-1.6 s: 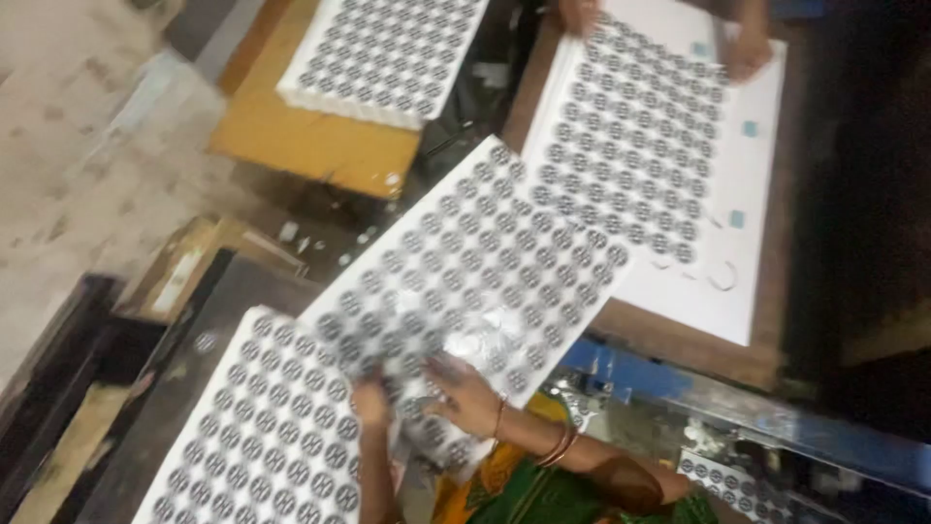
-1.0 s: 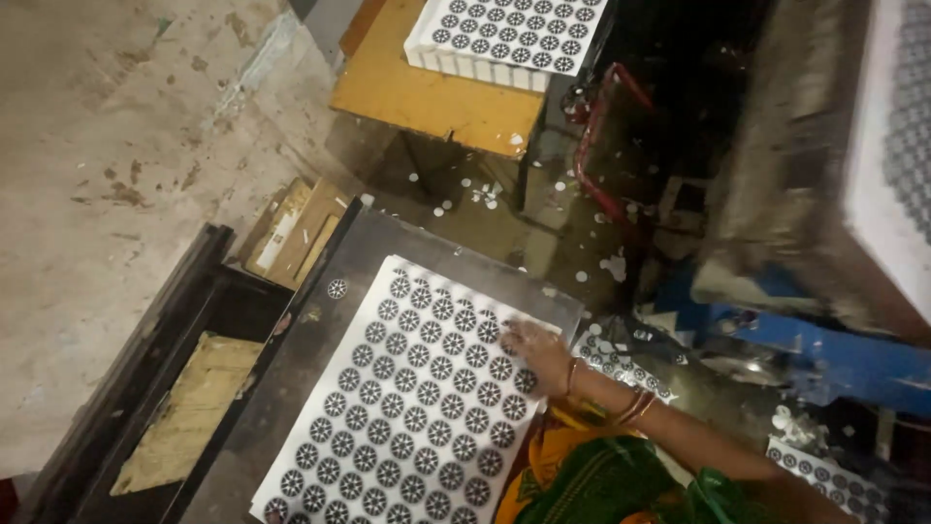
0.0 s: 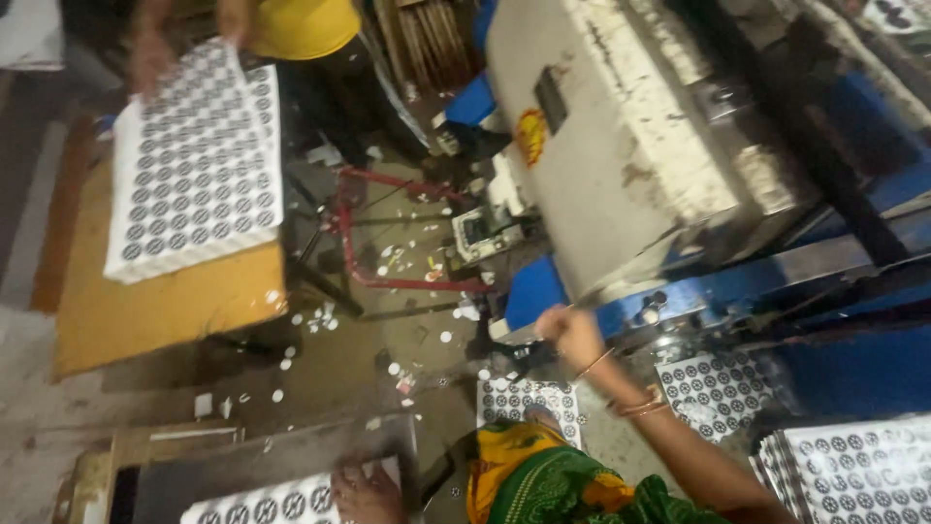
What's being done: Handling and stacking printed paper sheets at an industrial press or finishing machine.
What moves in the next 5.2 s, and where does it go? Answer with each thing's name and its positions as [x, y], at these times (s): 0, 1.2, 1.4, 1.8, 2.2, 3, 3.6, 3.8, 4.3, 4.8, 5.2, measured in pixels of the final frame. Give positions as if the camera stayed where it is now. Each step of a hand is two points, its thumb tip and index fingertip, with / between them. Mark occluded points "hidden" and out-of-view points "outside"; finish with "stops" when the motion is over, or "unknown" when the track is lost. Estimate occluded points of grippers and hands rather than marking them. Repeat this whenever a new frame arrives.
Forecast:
white sheet printed with black circles: [196, 138] [196, 138] [196, 138] hidden hidden [572, 86] outside outside outside outside outside
right hand: [555, 320]/[549, 322] outside outside [426, 459]/[389, 438] [458, 431]/[432, 405] [575, 162]/[595, 156] [420, 479]/[397, 475] [431, 522]/[407, 512] [441, 440]/[408, 417] [501, 396]/[495, 381] [762, 117]/[733, 104]

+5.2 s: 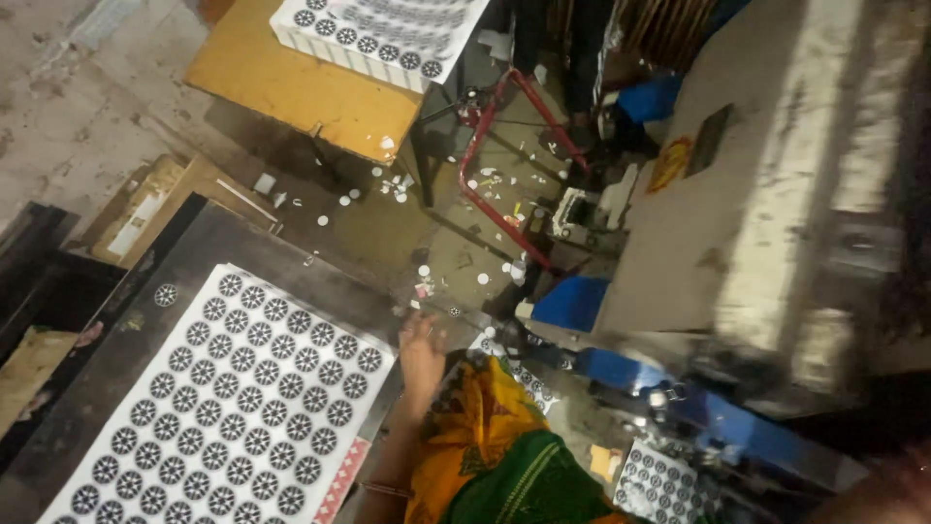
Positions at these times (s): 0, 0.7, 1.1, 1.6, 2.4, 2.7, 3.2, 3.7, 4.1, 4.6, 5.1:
white sheet printed with black circles: hidden [427, 270] [238, 430] [261, 425] [300, 326] [300, 326] [300, 326] hidden hidden hidden hidden
white sheet printed with black circles: [386, 29] [386, 29] hidden hidden hidden [783, 158] [418, 277] [285, 420] [297, 414] [281, 327] [281, 327]
white sheet printed with black circles: hidden [431, 33] [431, 33] [431, 33] [431, 33] [431, 33] [431, 33] hidden hidden hidden [903, 161]
left hand: [442, 333]/[435, 317] [322, 344]/[326, 356] outside [108, 460]/[116, 457] [376, 313]/[368, 302] [449, 310]/[454, 301] [307, 347]/[295, 344] [122, 518]/outside [106, 471]/[114, 468] [315, 344]/[298, 330] [450, 304]/[450, 288]
right hand: [915, 339]/[899, 305] [410, 370]/[399, 342] [348, 412]/[333, 388] [413, 362]/[396, 320] [843, 318]/[806, 330] [768, 217]/[776, 225] [431, 365]/[424, 339] [363, 407]/[341, 368] [412, 368]/[404, 323] [508, 353]/[508, 351] [866, 203]/[848, 210]

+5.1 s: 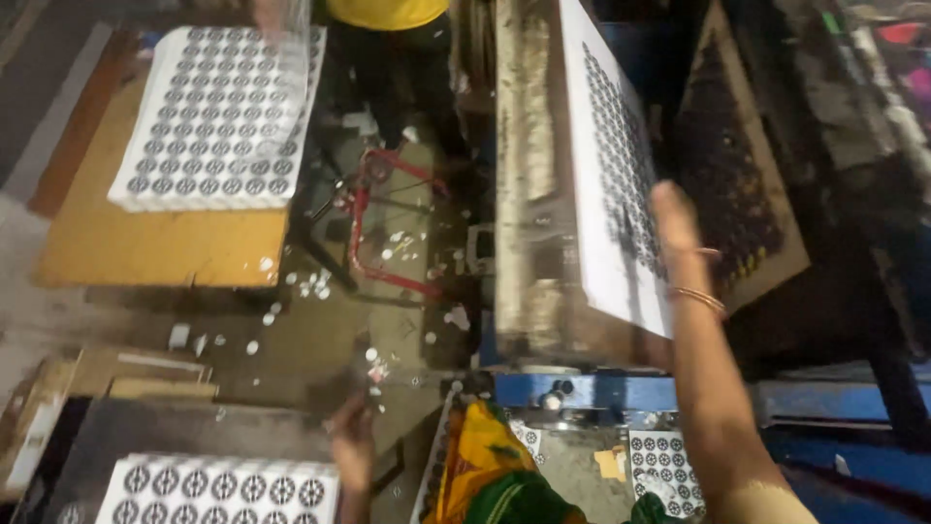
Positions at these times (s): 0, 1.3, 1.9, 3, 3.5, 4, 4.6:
white sheet printed with black circles: [623, 175] outside outside outside hidden hidden hidden
white sheet printed with black circles: [269, 95] hidden hidden [319, 382] outside outside outside
left hand: [366, 416]/[360, 400] outside outside [261, 491]/[249, 500] outside outside [344, 423]/[337, 411]
right hand: [657, 186]/[654, 192] [357, 484]/[325, 450] [418, 430]/[414, 431] [366, 479]/[347, 450] outside [364, 490]/[331, 446] [578, 331]/[567, 340]

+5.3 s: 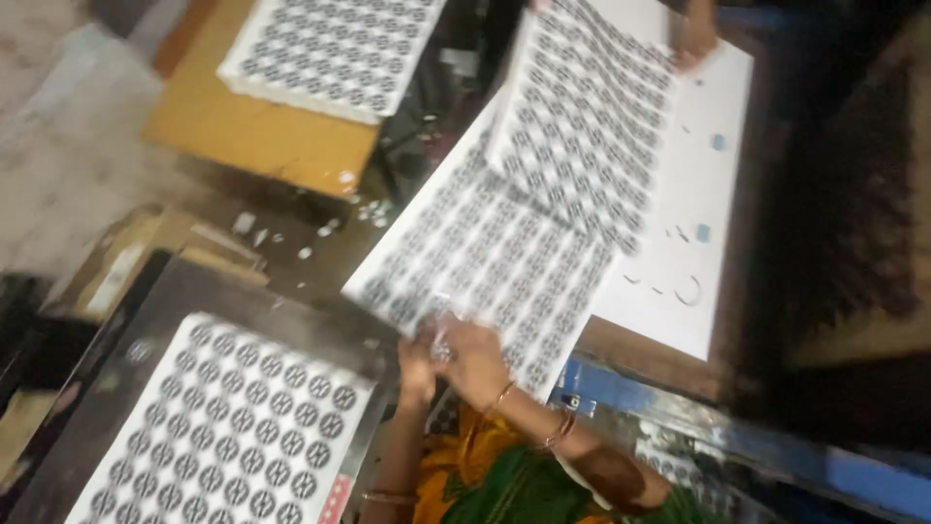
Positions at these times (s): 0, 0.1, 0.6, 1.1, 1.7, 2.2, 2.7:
white sheet printed with black circles: [487, 269] [452, 273] [232, 487] [268, 453] [255, 383] stops
white sheet printed with black circles: [582, 124] [582, 124] [582, 124] hidden hidden [753, 161] [358, 341]
left hand: [426, 331]/[430, 314] [377, 339]/[368, 331] outside outside/[79, 521] [313, 375]/[291, 359] [451, 343]/[450, 324] [252, 408]/[250, 408]
right hand: [432, 362]/[448, 310] [402, 397]/[401, 353] [310, 476]/[287, 442] [372, 404]/[358, 360] [506, 372]/[500, 368] [719, 221]/[716, 226] [382, 408]/[373, 379]

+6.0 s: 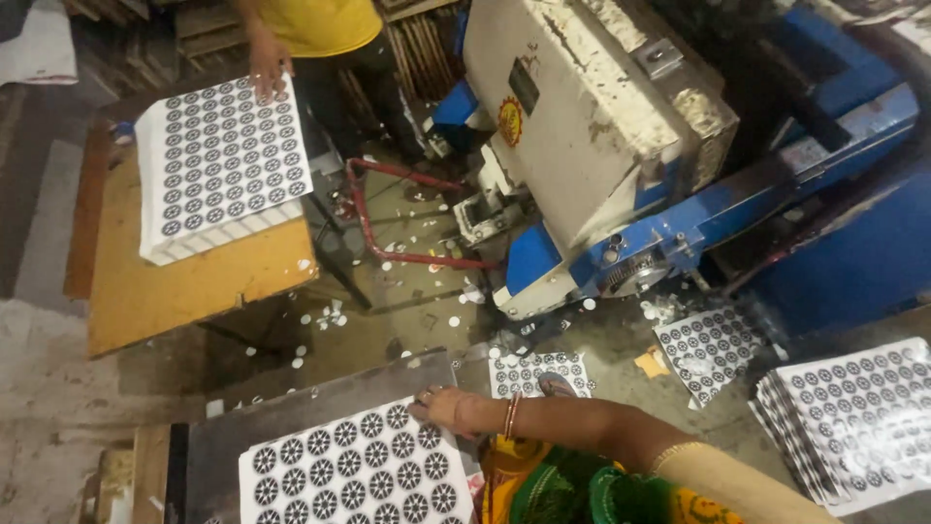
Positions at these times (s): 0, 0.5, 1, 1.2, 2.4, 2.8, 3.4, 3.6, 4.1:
white sheet printed with black circles: [356, 473] [393, 385] [393, 385] [393, 385] hidden hidden hidden hidden hidden
white sheet printed with black circles: hidden hidden [603, 30] [554, 69] outside [362, 479] [373, 396] stops
white sheet printed with black circles: [225, 157] [225, 157] [225, 157] [225, 157] hidden hidden hidden [572, 56] [435, 287]
right hand: [466, 432]/[412, 407] [497, 365]/[491, 364] [646, 29]/[639, 33] [542, 138]/[557, 114] [471, 394]/[426, 375] [467, 403]/[438, 374] [674, 63]/[659, 76] [601, 82]/[596, 90] [481, 353]/[461, 341]

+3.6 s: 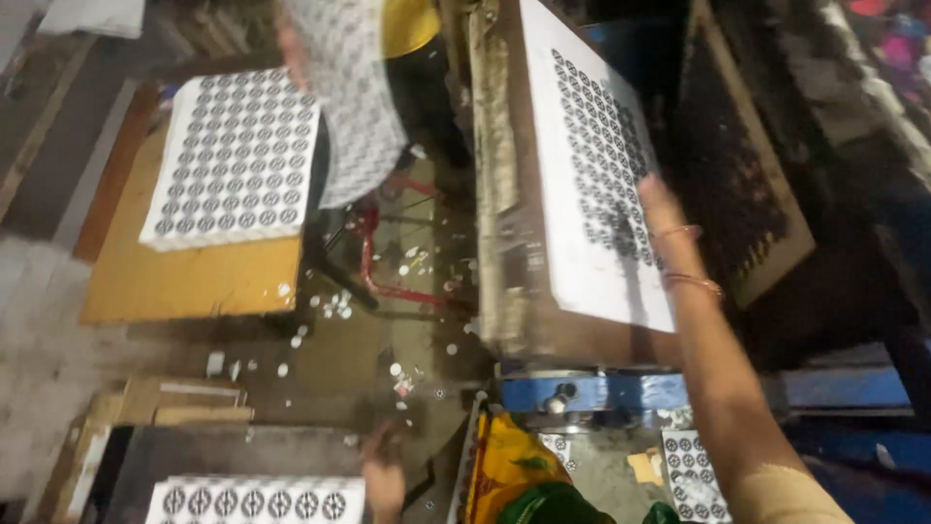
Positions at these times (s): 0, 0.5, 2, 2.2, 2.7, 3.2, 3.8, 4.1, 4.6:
white sheet printed with black circles: [604, 160] [373, 381] outside outside outside outside hidden hidden hidden
white sheet printed with black circles: [349, 95] [349, 95] hidden hidden [508, 244] outside outside outside outside
left hand: [394, 450]/[390, 432] [315, 490]/[317, 492] [307, 487]/[283, 482] [385, 428]/[367, 412] [446, 383]/[441, 368] outside outside outside [379, 449]/[360, 434]
right hand: [634, 193]/[630, 194] [391, 481]/[377, 455] [485, 398]/[483, 391] [678, 276]/[663, 280] [476, 308]/[490, 273] [342, 517]/[329, 498] [393, 470]/[358, 433] [386, 477]/[357, 440] [635, 287]/[630, 284]

